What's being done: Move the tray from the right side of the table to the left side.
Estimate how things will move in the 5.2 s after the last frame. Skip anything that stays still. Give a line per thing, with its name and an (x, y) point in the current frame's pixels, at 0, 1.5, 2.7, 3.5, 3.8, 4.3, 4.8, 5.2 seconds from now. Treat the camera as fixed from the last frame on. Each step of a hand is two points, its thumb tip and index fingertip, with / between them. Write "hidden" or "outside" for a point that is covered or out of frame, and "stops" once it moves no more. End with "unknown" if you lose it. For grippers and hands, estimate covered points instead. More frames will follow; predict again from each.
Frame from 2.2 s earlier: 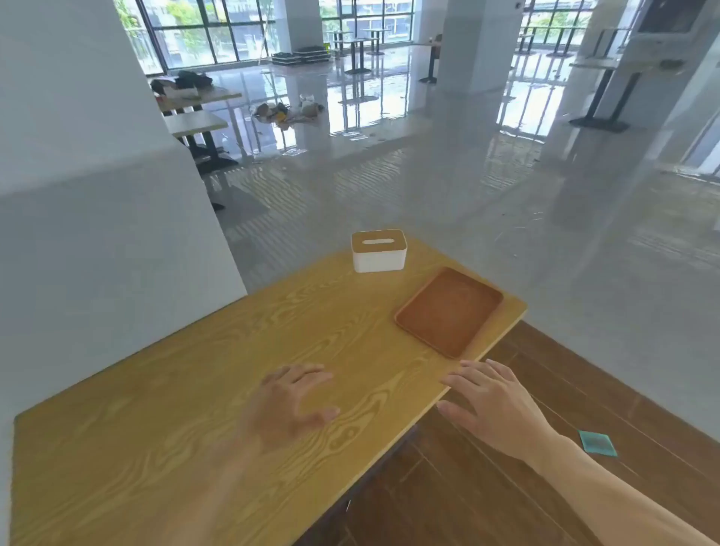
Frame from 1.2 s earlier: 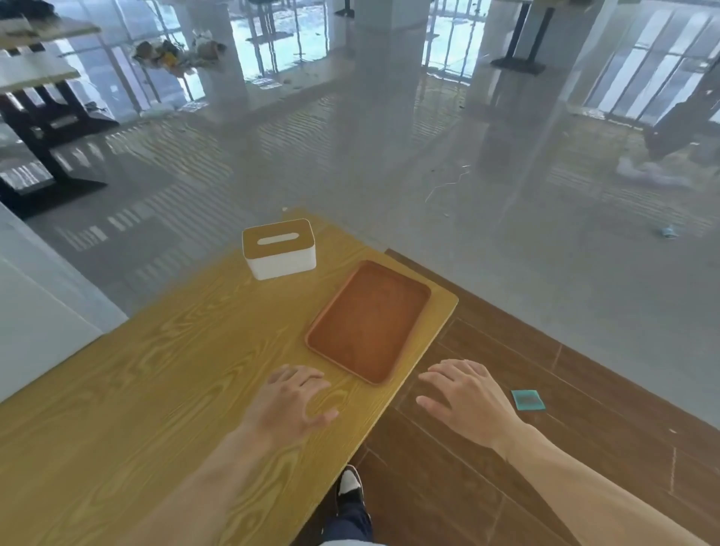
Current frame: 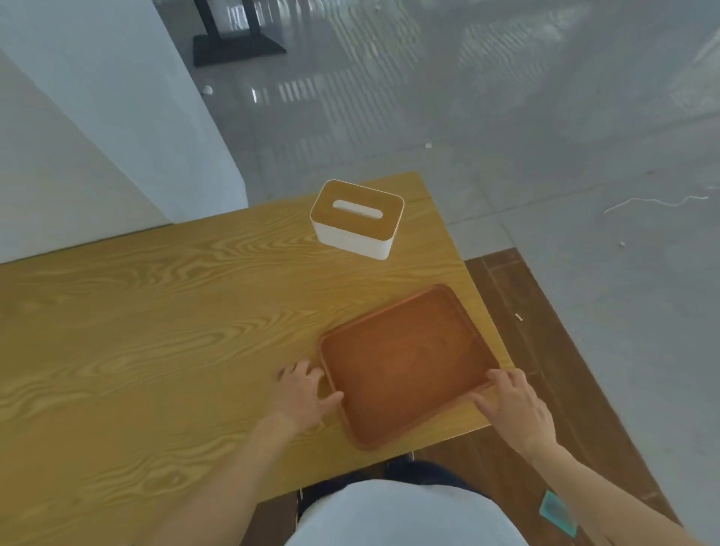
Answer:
brown wooden tray: (408, 365) (336, 337) outside (54, 354) (75, 338) (98, 325) (115, 319) (112, 320)
left hand: (343, 390)/(320, 375) (253, 402)/(230, 388) outside outside outside (31, 347)/(25, 321) (50, 340)/(44, 315) (43, 346)/(34, 324)
right hand: (472, 393)/(488, 376) (381, 381)/(384, 360) (48, 479)/(85, 439) (82, 393)/(108, 384) (89, 385)/(118, 377) (106, 369)/(129, 364) (129, 362)/(137, 370) (147, 357)/(150, 377)

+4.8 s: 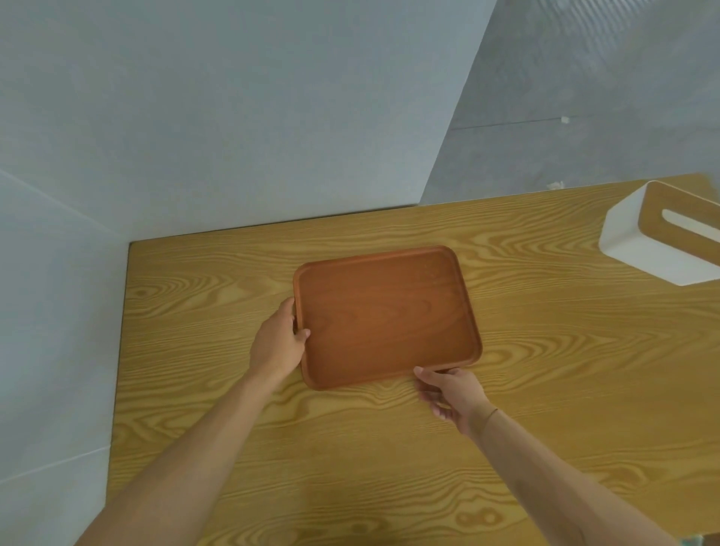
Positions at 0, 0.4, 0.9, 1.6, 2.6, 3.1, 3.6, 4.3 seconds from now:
brown wooden tray: (387, 317) (386, 319) (386, 318) (379, 287) (372, 260) (369, 261) (365, 262) (359, 263)
left hand: (307, 329)/(292, 298) (307, 337)/(288, 308) (334, 393)/(292, 343) (332, 358)/(289, 310) (325, 325)/(285, 277) (319, 324)/(281, 279) (317, 324)/(278, 279) (322, 312)/(307, 280)
right hand: (414, 372)/(416, 379) (431, 368)/(432, 391) (455, 380)/(485, 334) (447, 335)/(469, 295) (436, 308)/(458, 273) (437, 307)/(454, 272) (438, 309)/(451, 272) (446, 318)/(454, 300)

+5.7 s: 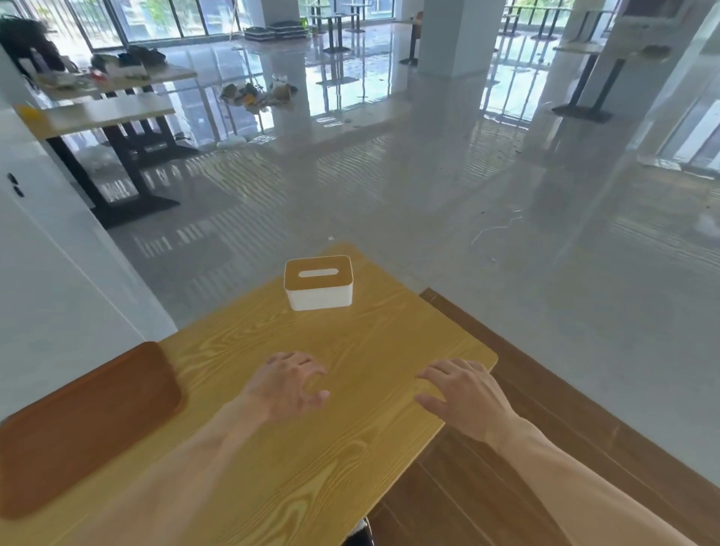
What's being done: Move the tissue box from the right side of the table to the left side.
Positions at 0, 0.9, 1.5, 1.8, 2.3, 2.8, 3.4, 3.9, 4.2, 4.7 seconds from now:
white tissue box with wooden lid: (318, 281) (318, 281) (319, 288) (321, 291) (330, 306) (327, 339) (247, 454) outside outside outside
left hand: (329, 388)/(323, 366) (299, 306)/(292, 289) (309, 298)/(306, 256) (323, 300)/(310, 256) (329, 321)/(314, 273) (335, 361)/(305, 308) (276, 492)/(194, 448) outside outside outside
right hand: (413, 390)/(414, 370) (351, 301)/(346, 279) (329, 296)/(318, 252) (326, 299)/(318, 260) (348, 313)/(322, 270) (356, 346)/(319, 298) (291, 459)/(210, 421) outside outside outside

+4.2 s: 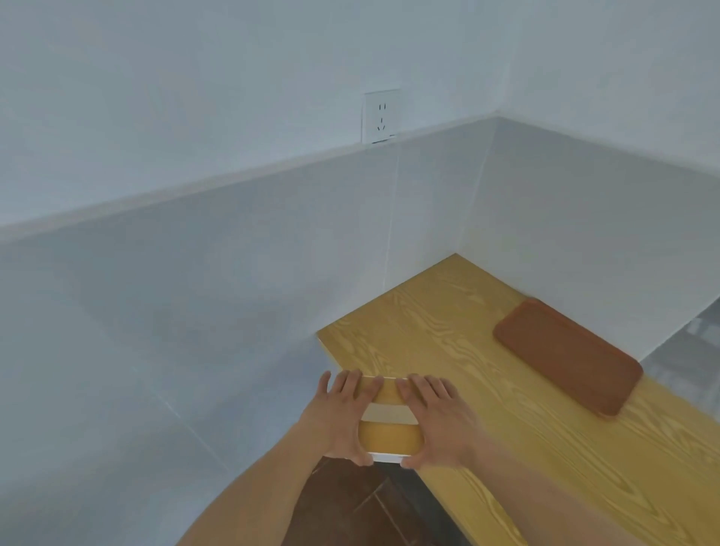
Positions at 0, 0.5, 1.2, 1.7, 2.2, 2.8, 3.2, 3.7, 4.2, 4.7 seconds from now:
white tissue box with wooden lid: (389, 419) (382, 364) (413, 310) (410, 304) (407, 308) (409, 309) (420, 296) (438, 279) (449, 267) (454, 261)
left hand: (370, 458)/(377, 375) (366, 398)/(374, 333) (394, 333)/(414, 287) (388, 321)/(421, 288) (386, 325)/(417, 293) (380, 334)/(398, 309) (392, 323)/(411, 296) (413, 302)/(432, 278) (432, 287)/(444, 267) (432, 275)/(448, 263)
right hand: (399, 461)/(398, 378) (390, 398)/(393, 336) (414, 339)/(430, 294) (402, 334)/(433, 299) (398, 336)/(430, 303) (396, 340)/(414, 321) (411, 327)/(426, 305) (429, 309)/(443, 284) (449, 296)/(453, 273) (458, 288)/(458, 266)

